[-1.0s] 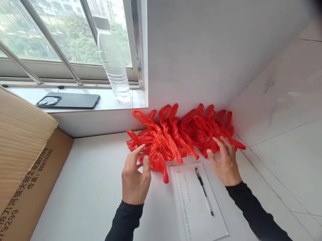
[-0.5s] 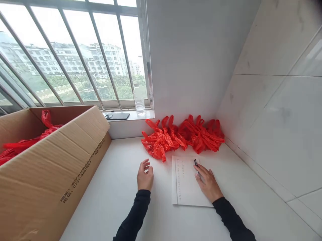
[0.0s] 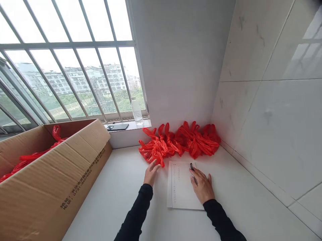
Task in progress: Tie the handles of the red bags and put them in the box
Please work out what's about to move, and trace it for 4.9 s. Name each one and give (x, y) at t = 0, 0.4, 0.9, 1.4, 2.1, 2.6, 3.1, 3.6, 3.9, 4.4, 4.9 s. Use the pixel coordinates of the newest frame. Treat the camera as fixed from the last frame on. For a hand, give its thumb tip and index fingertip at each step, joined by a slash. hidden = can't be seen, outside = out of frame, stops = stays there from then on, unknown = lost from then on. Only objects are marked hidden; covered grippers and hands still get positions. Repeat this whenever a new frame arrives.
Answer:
knotted red plastic bag: (152, 155) (158, 168) (163, 186) (163, 184) (164, 183) (166, 189) (165, 193) (153, 181) (156, 179) stops
left hand: (159, 165)/(159, 160) (153, 179)/(156, 175) (148, 185)/(150, 181) (154, 190)/(156, 180) (153, 186)/(157, 180) (157, 188)/(161, 183) (157, 187)/(161, 184) (143, 181)/(146, 176) (151, 188)/(150, 176) (148, 183)/(149, 175) (153, 187)/(151, 177)
right hand: (193, 177)/(189, 170) (197, 175)/(193, 169) (165, 183)/(168, 183) (169, 178)/(165, 177) (168, 180)/(170, 171) (166, 182)/(168, 177) (164, 185)/(166, 178) (163, 189)/(167, 174) (164, 187)/(167, 176) (163, 190)/(168, 174) (163, 189)/(164, 178)

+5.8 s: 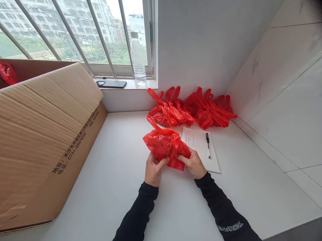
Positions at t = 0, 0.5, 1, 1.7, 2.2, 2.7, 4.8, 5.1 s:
knotted red plastic bag: (167, 147) (164, 146) (171, 151) (171, 150) (174, 152) (175, 152) (169, 158) (170, 158)
left hand: (169, 156)/(163, 147) (167, 155)/(162, 147) (171, 158)/(168, 144) (170, 158)/(165, 144) (174, 162)/(170, 144) (174, 164)/(170, 144) (162, 155)/(161, 156) (166, 152)/(165, 151)
right hand: (175, 154)/(174, 151) (173, 160)/(171, 152) (176, 155)/(175, 151) (174, 159)/(173, 151) (176, 153)/(174, 151) (178, 150)/(174, 151) (175, 152)/(175, 141) (175, 154)/(176, 141)

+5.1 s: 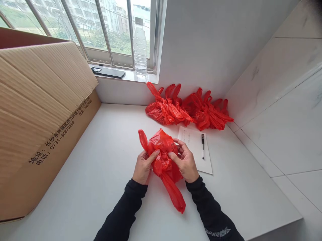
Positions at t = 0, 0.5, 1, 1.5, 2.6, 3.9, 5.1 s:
knotted red plastic bag: (164, 156) (165, 156) (167, 154) (162, 151) (145, 151) (115, 112) (115, 112)
knotted red plastic bag: (163, 112) (163, 112) (163, 112) (163, 112) (163, 112) (155, 116) (163, 150)
left hand: (161, 150)/(160, 149) (156, 148)/(160, 144) (162, 153)/(161, 143) (156, 147)/(159, 140) (142, 145)/(138, 139) (148, 131)/(151, 132) (162, 151)/(159, 144)
right hand: (170, 152)/(172, 140) (174, 149)/(172, 144) (179, 146)/(178, 141) (168, 154)/(168, 142) (167, 151)/(164, 146) (164, 153)/(159, 150) (174, 148)/(172, 143)

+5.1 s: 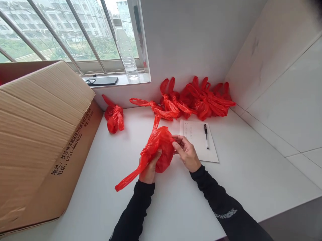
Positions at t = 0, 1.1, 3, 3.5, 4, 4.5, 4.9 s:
knotted red plastic bag: (160, 149) (164, 149) (168, 143) (166, 144) (168, 148) stops
left hand: (162, 148)/(160, 142) (159, 153)/(158, 149) (162, 150)/(161, 142) (161, 149)/(161, 145) (168, 153)/(167, 147) (170, 155)/(169, 149) (164, 150)/(166, 148)
right hand: (173, 143)/(172, 138) (175, 143)/(176, 142) (182, 139)/(179, 150) (174, 146)/(171, 140) (172, 146)/(170, 142) (173, 145)/(171, 145) (173, 145)/(171, 145)

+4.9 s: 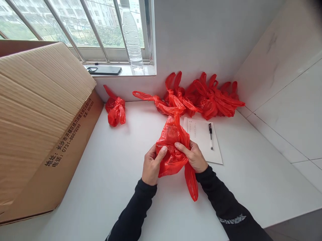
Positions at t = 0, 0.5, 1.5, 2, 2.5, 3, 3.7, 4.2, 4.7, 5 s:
knotted red plastic bag: (173, 147) (172, 146) (172, 145) (174, 146) (177, 145) (179, 144) (174, 141) stops
left hand: (167, 147)/(169, 145) (167, 148)/(167, 144) (167, 150)/(161, 142) (171, 152)/(165, 142) (170, 152)/(166, 139) (171, 153)/(165, 139) (166, 149)/(160, 135) (166, 149)/(161, 137) (161, 145)/(159, 135) (159, 144)/(162, 137)
right hand: (177, 143)/(174, 142) (176, 144)/(172, 140) (173, 148)/(172, 137) (171, 147)/(173, 135) (179, 141)/(177, 137) (179, 141)/(179, 135) (173, 150)/(177, 133) (173, 151)/(176, 134) (173, 148)/(176, 131) (175, 145)/(177, 130)

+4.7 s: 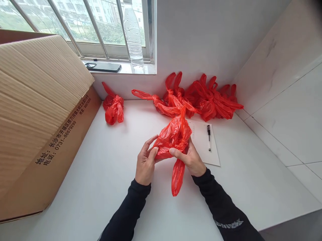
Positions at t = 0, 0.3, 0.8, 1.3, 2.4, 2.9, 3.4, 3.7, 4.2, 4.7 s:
left hand: (159, 146)/(157, 135) (157, 145)/(161, 137) (158, 143)/(158, 148) (159, 144)/(160, 145) (162, 147)/(159, 140) (162, 146)/(159, 139) (162, 146)/(158, 138) (162, 146)/(159, 138) (162, 146)/(156, 134) (164, 151)/(155, 133)
right hand: (172, 149)/(175, 132) (173, 146)/(176, 130) (175, 144)/(178, 128) (175, 145)/(178, 129) (175, 145)/(177, 131) (175, 144)/(177, 132) (175, 144)/(177, 132) (175, 144)/(177, 132) (176, 144)/(177, 131) (179, 142)/(180, 130)

